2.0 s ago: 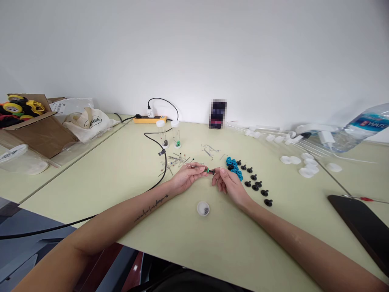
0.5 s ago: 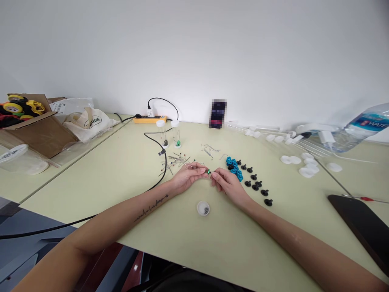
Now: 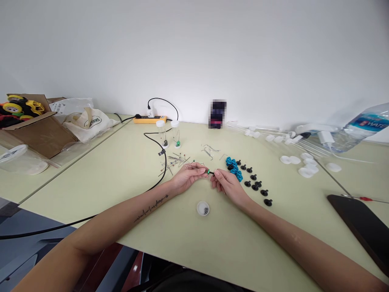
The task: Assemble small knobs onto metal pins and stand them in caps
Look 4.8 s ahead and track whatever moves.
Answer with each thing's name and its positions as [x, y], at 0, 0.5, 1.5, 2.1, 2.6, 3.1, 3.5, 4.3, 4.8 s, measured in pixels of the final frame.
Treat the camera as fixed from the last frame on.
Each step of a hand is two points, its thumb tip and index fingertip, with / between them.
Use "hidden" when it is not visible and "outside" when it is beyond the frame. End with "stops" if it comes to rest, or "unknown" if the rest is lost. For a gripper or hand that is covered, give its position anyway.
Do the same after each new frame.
right hand: [217, 171]/[213, 182] [214, 175]/[212, 176] [215, 173]/[213, 179] [214, 175]/[213, 178] [213, 176]/[212, 176] [215, 173]/[214, 182] [216, 172]/[214, 183] [215, 173]/[213, 174] [214, 174]/[212, 176]

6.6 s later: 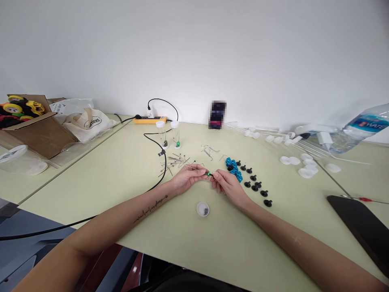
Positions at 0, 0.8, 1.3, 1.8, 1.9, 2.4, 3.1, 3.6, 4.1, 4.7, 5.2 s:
right hand: [215, 174]/[214, 184] [213, 178]/[214, 176] [217, 172]/[218, 187] [216, 177]/[215, 178] [217, 176]/[216, 179] [216, 174]/[214, 183] [213, 177]/[213, 187] [214, 176]/[210, 173] [215, 175]/[212, 170] [214, 178]/[211, 177] [214, 178]/[212, 175]

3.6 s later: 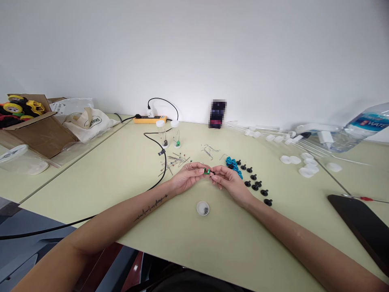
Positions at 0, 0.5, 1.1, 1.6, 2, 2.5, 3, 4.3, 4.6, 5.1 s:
right hand: [214, 176]/[210, 172] [215, 174]/[212, 170] [215, 177]/[211, 176] [215, 177]/[213, 175] [217, 173]/[215, 173] [218, 171]/[216, 180] [216, 174]/[214, 177] [216, 173]/[213, 174] [214, 175]/[213, 171] [216, 173]/[214, 181]

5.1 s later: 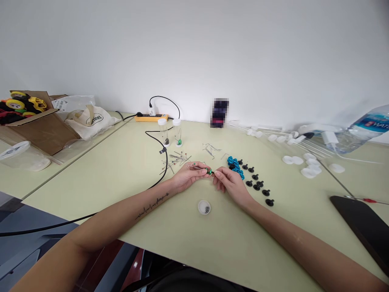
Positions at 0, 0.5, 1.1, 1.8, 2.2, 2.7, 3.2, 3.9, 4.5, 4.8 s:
right hand: [217, 172]/[216, 180] [215, 175]/[215, 174] [219, 170]/[214, 176] [221, 169]/[215, 173] [220, 171]/[214, 169] [217, 173]/[216, 180] [218, 172]/[216, 184] [216, 174]/[216, 182] [217, 173]/[216, 178] [216, 175]/[216, 175]

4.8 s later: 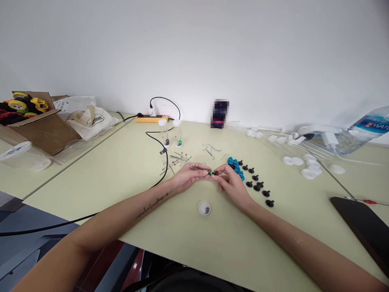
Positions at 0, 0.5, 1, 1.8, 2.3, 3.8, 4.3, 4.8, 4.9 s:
right hand: [216, 175]/[216, 176] [215, 177]/[217, 176] [217, 174]/[215, 171] [215, 176]/[214, 174] [218, 173]/[217, 187] [218, 173]/[216, 184] [220, 172]/[215, 176] [218, 172]/[215, 178] [216, 174]/[213, 172]

